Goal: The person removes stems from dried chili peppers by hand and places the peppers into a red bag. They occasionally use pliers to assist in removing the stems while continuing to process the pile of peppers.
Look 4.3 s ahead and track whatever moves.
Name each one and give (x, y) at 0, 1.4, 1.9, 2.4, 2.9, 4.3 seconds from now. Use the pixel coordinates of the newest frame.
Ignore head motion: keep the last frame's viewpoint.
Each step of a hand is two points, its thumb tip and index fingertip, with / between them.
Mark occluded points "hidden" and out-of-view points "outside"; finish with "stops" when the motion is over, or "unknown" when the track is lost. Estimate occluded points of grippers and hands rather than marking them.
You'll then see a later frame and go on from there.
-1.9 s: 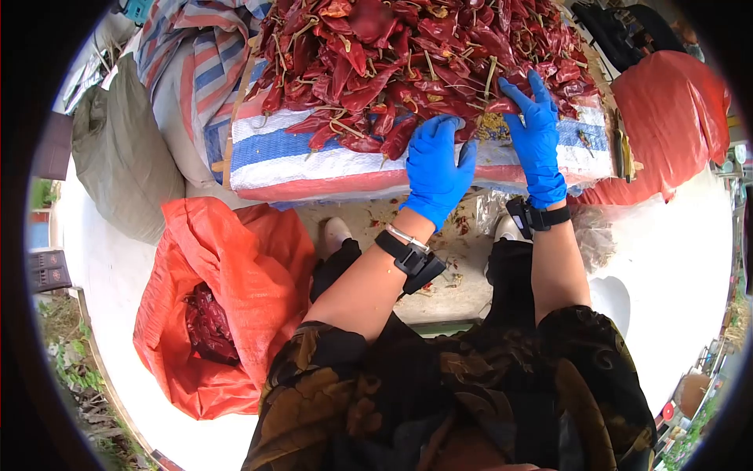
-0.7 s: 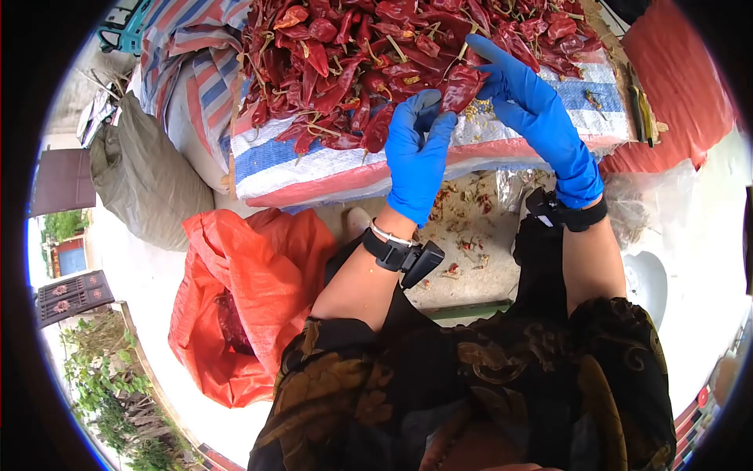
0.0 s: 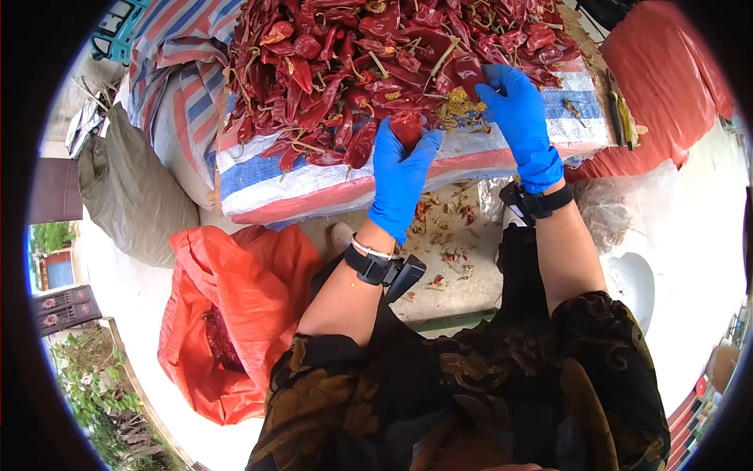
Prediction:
handful of dried red chili peppers: (406, 127) (455, 166) (438, 144) (431, 147) (433, 151) (423, 147)
left hand: (434, 135)/(418, 118) (452, 168)/(455, 144) (468, 151)/(442, 124) (460, 153)/(447, 129) (467, 159)/(453, 140) (450, 146)/(436, 133)
right hand: (480, 87)/(490, 67) (468, 103)/(470, 91) (461, 123)/(451, 111) (465, 130)/(453, 123) (462, 135)/(455, 115) (562, 69)/(557, 65)

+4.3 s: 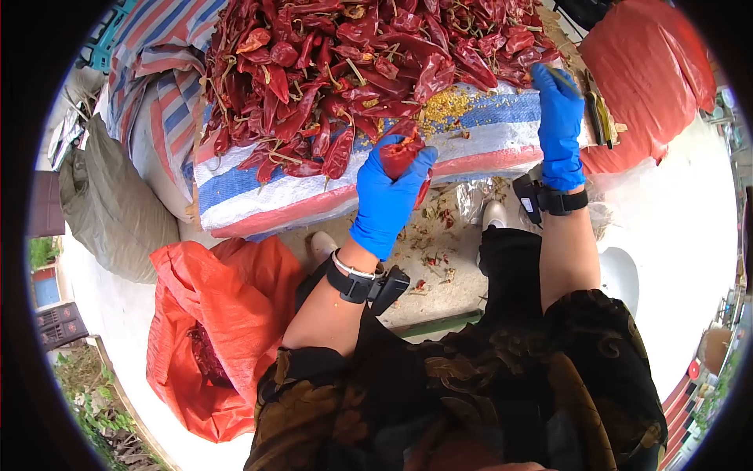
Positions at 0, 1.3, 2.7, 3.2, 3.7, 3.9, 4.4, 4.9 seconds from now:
handful of dried red chili peppers: (402, 155) (401, 170) (413, 153) (414, 148) (412, 147) (410, 147) (422, 167) (396, 150)
left hand: (430, 154)/(415, 141) (401, 136)/(407, 130) (439, 157)/(422, 136) (442, 152)/(423, 129) (440, 150)/(424, 126) (433, 150)/(425, 131) (445, 168)/(441, 145) (416, 142)/(411, 129)
right hand: (542, 72)/(537, 68) (439, 109)/(471, 85) (433, 128)/(422, 120) (458, 101)/(434, 98) (458, 97)/(436, 95) (435, 112)/(418, 111) (446, 108)/(423, 108) (526, 78)/(534, 59)

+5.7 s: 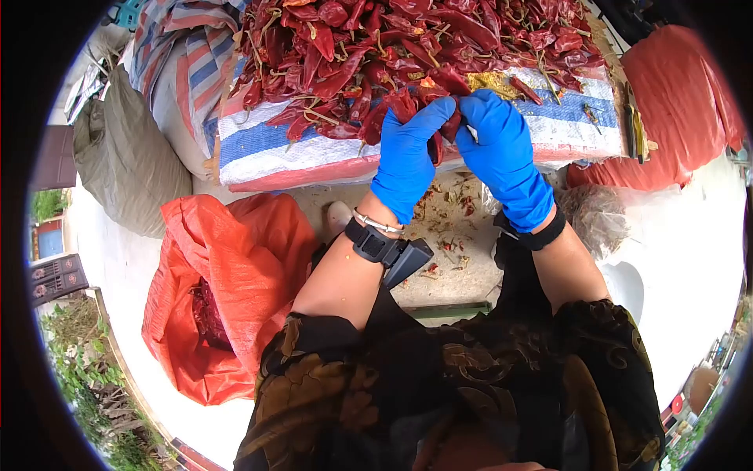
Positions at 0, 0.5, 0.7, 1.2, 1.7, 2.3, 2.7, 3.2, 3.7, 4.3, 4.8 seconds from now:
handful of dried red chili peppers: (424, 118) (453, 124) (456, 120) (457, 132) (451, 121) (451, 120) (451, 120) (451, 119) (458, 139) (450, 135) (447, 150)
left hand: (445, 107)/(443, 95) (469, 128)/(453, 109) (489, 131)/(464, 103) (486, 144)/(480, 118) (486, 134)/(479, 116) (484, 120)/(480, 110) (484, 115)/(479, 107) (485, 120)/(481, 109) (461, 113)/(467, 114) (468, 114)/(467, 121) (448, 115)/(447, 144)
right hand: (460, 117)/(457, 104) (481, 105)/(477, 90) (484, 100)/(480, 90) (487, 107)/(473, 109) (493, 103)/(484, 97) (497, 91)/(487, 94) (495, 87)/(481, 91) (495, 86)/(484, 87) (496, 87)/(475, 92) (492, 84)/(480, 100) (492, 87)/(489, 131)

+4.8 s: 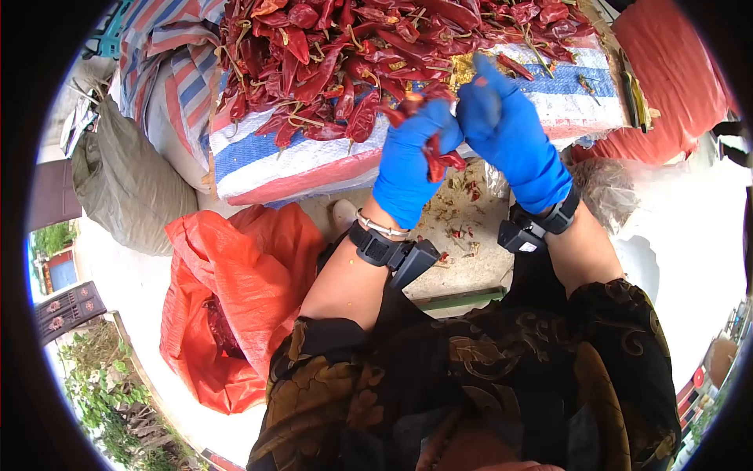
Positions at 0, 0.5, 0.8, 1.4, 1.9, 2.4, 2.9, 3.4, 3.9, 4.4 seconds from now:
handful of dried red chili peppers: (433, 139) (435, 141) (434, 144) (433, 139) (434, 137) (433, 139) (434, 140) (417, 149) (412, 142) (416, 141)
thin yellowish chili stem: (539, 59) (539, 59) (539, 59) hidden hidden (590, 52) (680, 118) hidden hidden hidden
left hand: (430, 102)/(432, 133) (432, 102)/(447, 117) (423, 98)/(431, 114) (414, 90)/(431, 105) (413, 91)/(429, 106) (412, 92)/(428, 105) (411, 97)/(430, 95) (391, 104)/(408, 104) (386, 97)/(404, 96) (399, 96)/(414, 101)
right hand: (473, 67)/(476, 114) (535, 37)/(517, 42) (554, 50)/(551, 42) (539, 69)/(557, 42) (546, 55)/(548, 31) (572, 51)/(564, 43) (665, 104)/(662, 97) (677, 210)/(672, 207) (647, 121)/(653, 103) (556, 54)/(546, 33)

